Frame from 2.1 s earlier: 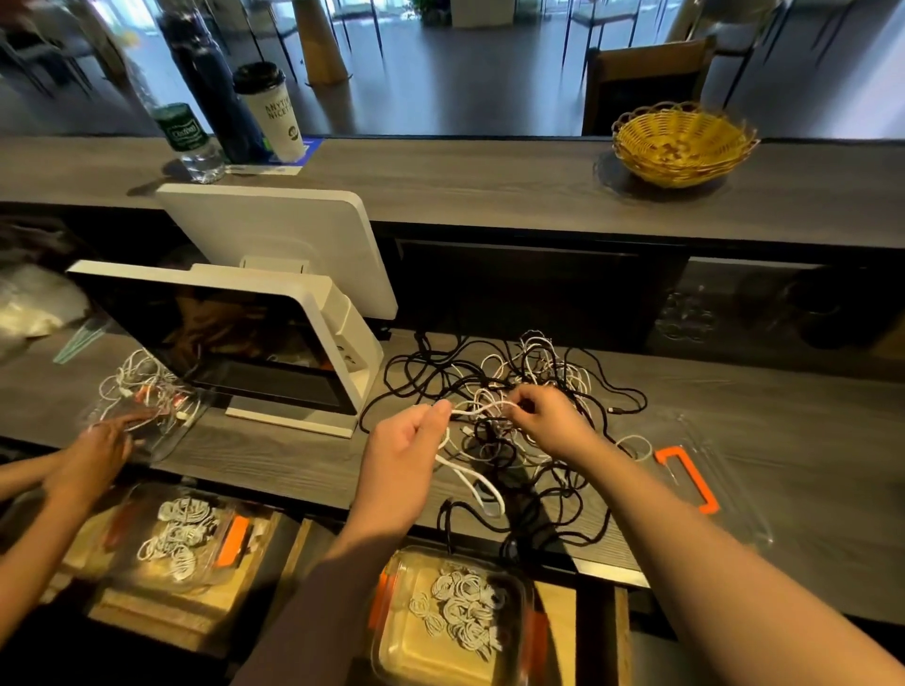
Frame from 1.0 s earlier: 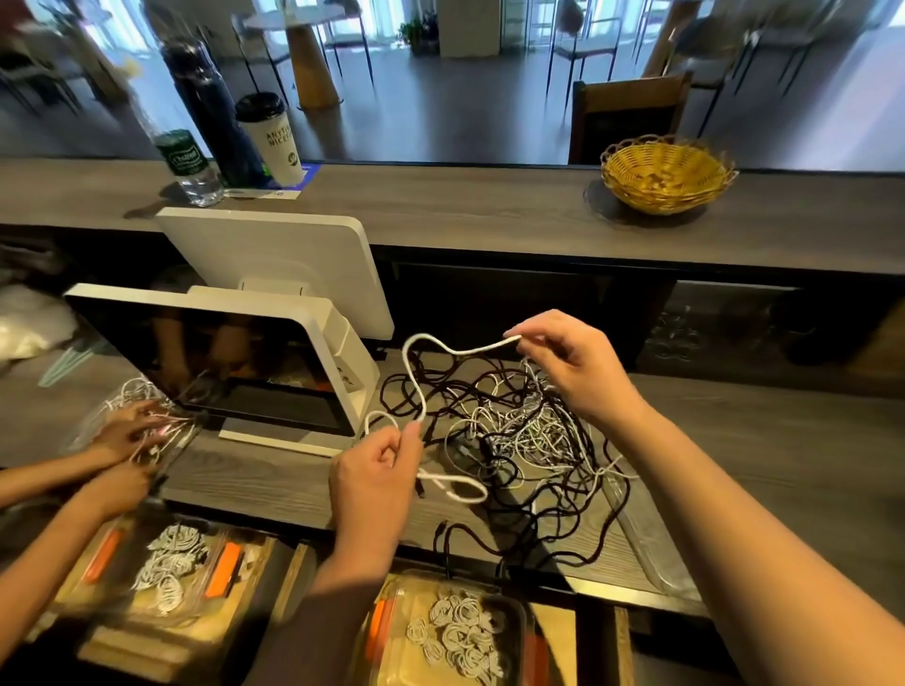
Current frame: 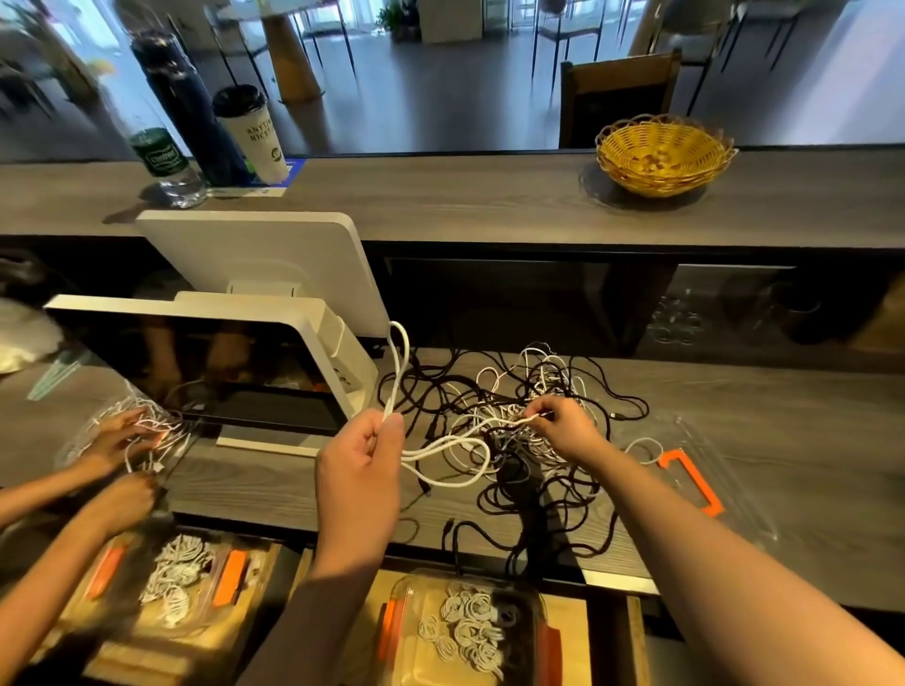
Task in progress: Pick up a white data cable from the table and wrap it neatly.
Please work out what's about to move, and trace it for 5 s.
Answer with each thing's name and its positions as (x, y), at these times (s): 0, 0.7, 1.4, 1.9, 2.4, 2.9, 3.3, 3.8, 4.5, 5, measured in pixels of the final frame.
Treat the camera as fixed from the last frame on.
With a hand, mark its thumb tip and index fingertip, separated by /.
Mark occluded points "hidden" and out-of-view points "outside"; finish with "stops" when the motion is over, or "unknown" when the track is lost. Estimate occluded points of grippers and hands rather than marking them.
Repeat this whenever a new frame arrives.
white data cable: (419, 451) (460, 456) (507, 415) (521, 477) (551, 483) (542, 489) (503, 487) (468, 496) (453, 578) (501, 529)
left hand: (396, 414)/(393, 454) (438, 445)/(432, 488) (487, 406)/(504, 421) (537, 453)/(550, 433) (516, 464)/(520, 536) (483, 452)/(490, 491) (475, 450)/(483, 488) (437, 436)/(501, 453) (467, 445)/(500, 482) (522, 477)/(555, 568)
right hand: (529, 419)/(524, 421) (562, 290)/(547, 277) (520, 402)/(510, 396) (521, 450)/(499, 434) (590, 470)/(587, 491) (590, 484)/(572, 517) (515, 516)/(508, 553) (469, 520)/(475, 565) (431, 584)/(441, 621) (513, 503)/(551, 509)

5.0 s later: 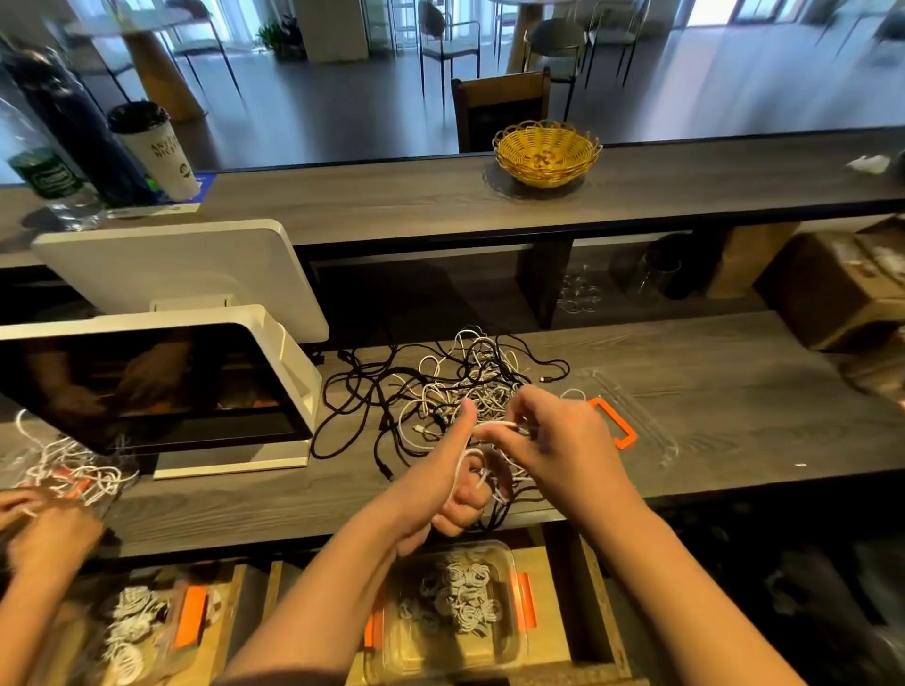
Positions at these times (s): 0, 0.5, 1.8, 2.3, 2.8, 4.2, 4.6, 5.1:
white data cable: (470, 453) (478, 416) (474, 489) (495, 480) (513, 439) (444, 429) (476, 430) (493, 472)
left hand: (480, 403)/(516, 477) (470, 402)/(512, 415) (477, 376)/(514, 388) (550, 412)/(557, 468) (542, 448)/(530, 475) (399, 362)/(437, 345) (470, 381)/(496, 369) (503, 411)/(534, 459)
right hand: (476, 428)/(507, 428) (535, 393)/(541, 405) (473, 489)/(475, 499) (510, 433)/(515, 444) (518, 418)/(528, 419) (475, 503)/(488, 524) (479, 481)/(471, 486) (513, 443)/(526, 437)

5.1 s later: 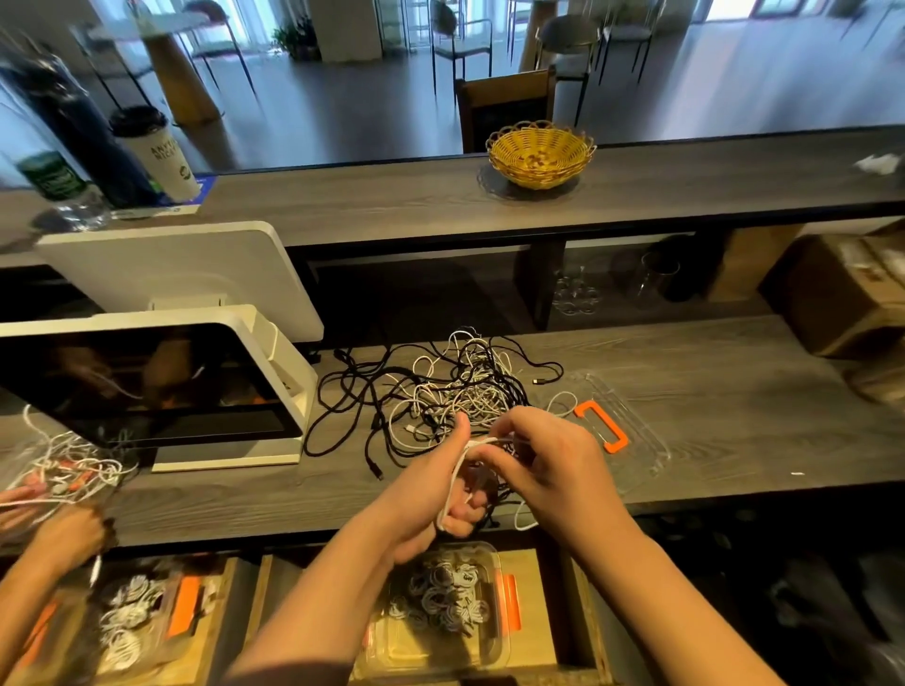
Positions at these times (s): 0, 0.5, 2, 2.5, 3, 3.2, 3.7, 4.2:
white data cable: (458, 474) (491, 467) (408, 444) (489, 425) (465, 390) (441, 387) (460, 416) (429, 434)
left hand: (471, 413)/(505, 461) (533, 474)/(525, 522) (355, 395)/(393, 370) (531, 425)/(522, 436) (489, 382)/(491, 414) (466, 376)/(463, 409) (473, 381)/(497, 416) (391, 383)/(444, 382)
right hand: (475, 446)/(491, 439) (502, 418)/(524, 417) (558, 401)/(551, 413) (546, 354)/(535, 370) (550, 338)/(581, 368) (568, 345)/(591, 367) (486, 407)/(477, 378) (466, 474)/(493, 498)

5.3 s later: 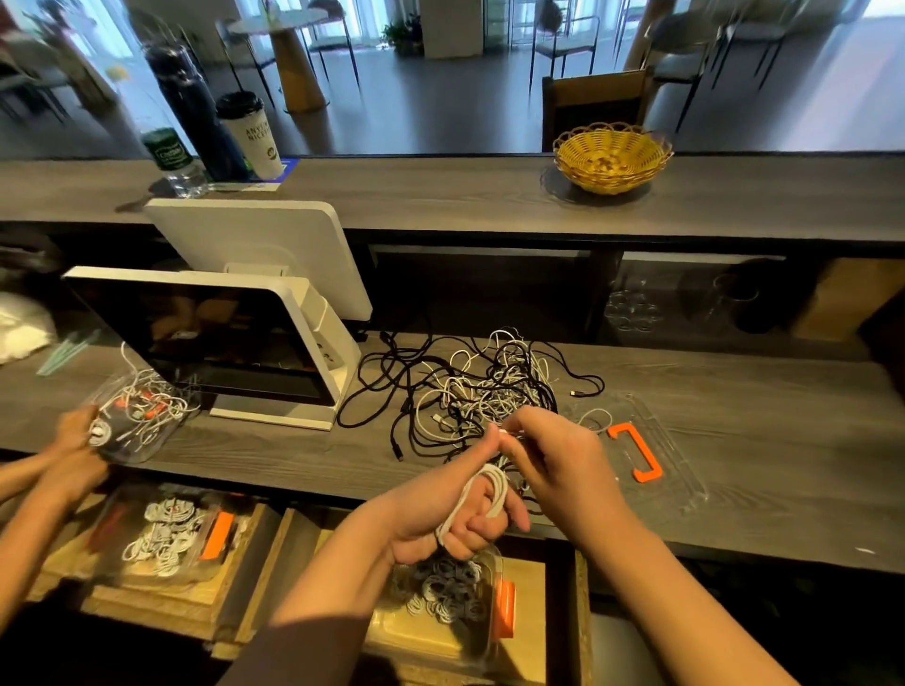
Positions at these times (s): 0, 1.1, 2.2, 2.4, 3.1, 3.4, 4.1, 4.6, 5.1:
white data cable: (481, 492) (409, 457) (403, 444) (410, 451) (437, 523) (443, 465) (436, 430) (446, 421) (483, 409)
left hand: (498, 424)/(527, 525) (367, 414)/(417, 399) (398, 389)/(439, 413) (423, 408)/(460, 451) (475, 451)/(492, 527) (455, 457)/(479, 476) (432, 402)/(468, 426) (447, 393)/(468, 430) (520, 405)/(497, 433)
right hand: (496, 433)/(503, 439) (453, 492)/(441, 498) (426, 555)/(446, 584) (413, 560)/(436, 587) (446, 491)/(480, 475) (494, 453)/(504, 454) (545, 396)/(539, 395) (556, 324)/(547, 358) (503, 402)/(488, 385)

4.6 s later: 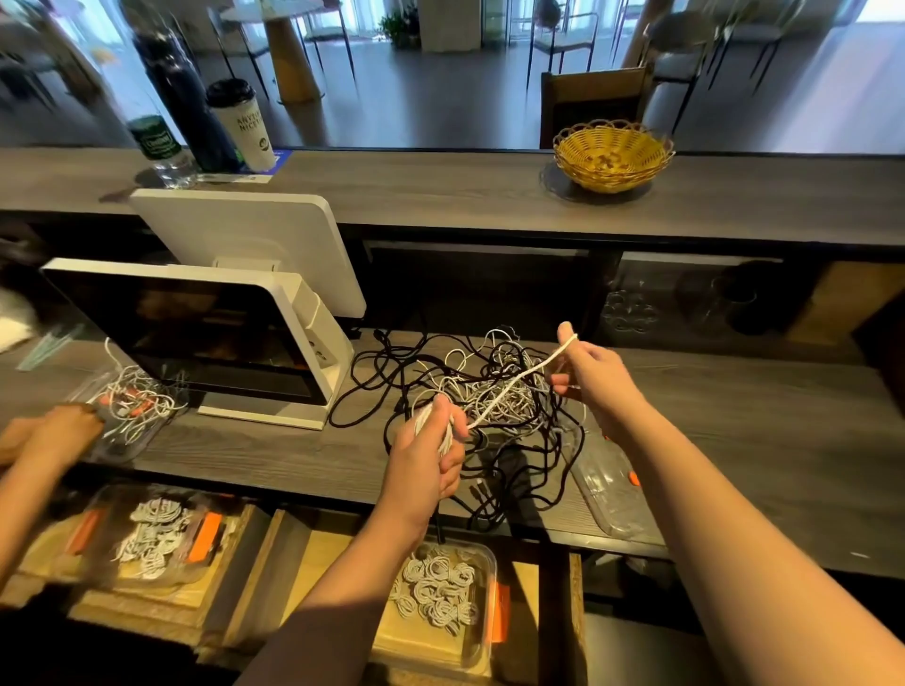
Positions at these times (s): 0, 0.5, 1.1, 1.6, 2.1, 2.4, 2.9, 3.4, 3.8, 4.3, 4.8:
white data cable: (443, 424) (480, 412) (473, 413) (451, 409) (439, 406) (429, 423) (407, 430) (418, 435) (474, 479) (474, 470) (454, 454)
left hand: (444, 396)/(466, 434) (519, 408)/(494, 436) (494, 403)/(504, 425) (459, 386)/(455, 424) (466, 382)/(489, 402) (429, 364)/(469, 360) (377, 368)/(423, 351) (440, 388)/(480, 410) (523, 494)/(498, 512) (480, 419)/(518, 420) (434, 394)/(491, 397)
right hand: (557, 325)/(546, 360) (501, 405)/(486, 387) (519, 396)/(513, 396) (549, 369)/(539, 364) (478, 368)/(457, 397) (463, 409)/(453, 434) (444, 461)/(438, 500) (433, 502)/(433, 525) (477, 465)/(517, 468) (470, 481)/(462, 506) (427, 496)/(424, 489)

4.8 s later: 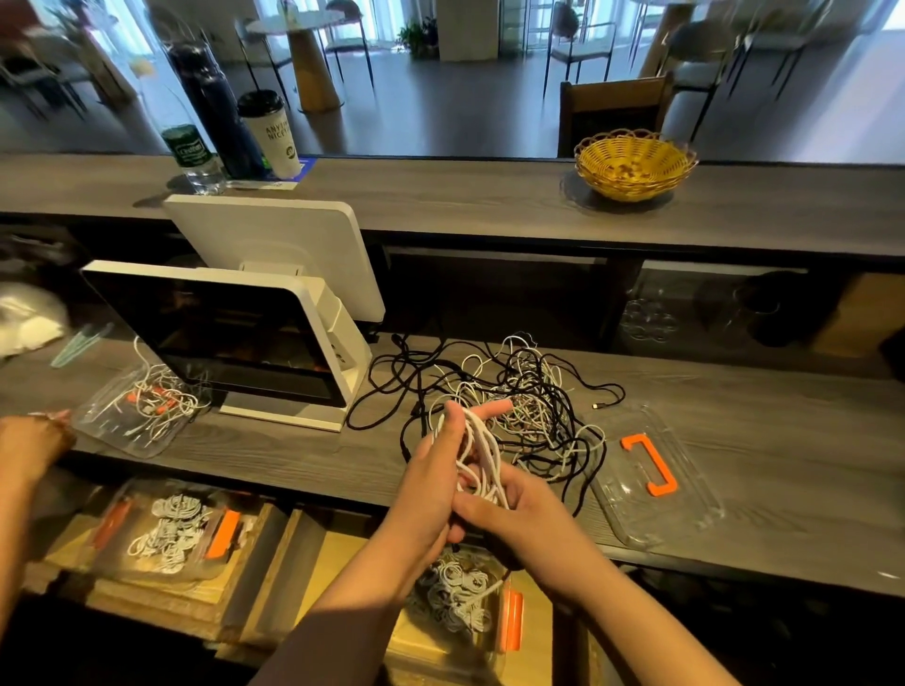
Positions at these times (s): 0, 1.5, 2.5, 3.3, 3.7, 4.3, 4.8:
white data cable: (479, 458) (478, 492) (477, 491) (462, 467) (455, 455) (443, 458) (461, 464)
left hand: (461, 398)/(516, 402) (498, 428)/(493, 487) (477, 426)/(447, 487) (441, 449)/(461, 482) (447, 460)/(455, 458) (445, 483)/(453, 471) (459, 466)/(472, 462)
right hand: (453, 498)/(449, 491) (509, 478)/(495, 496) (483, 454)/(474, 468) (477, 482)/(464, 465) (455, 490)/(440, 488) (428, 451)/(437, 454) (486, 435)/(481, 447)

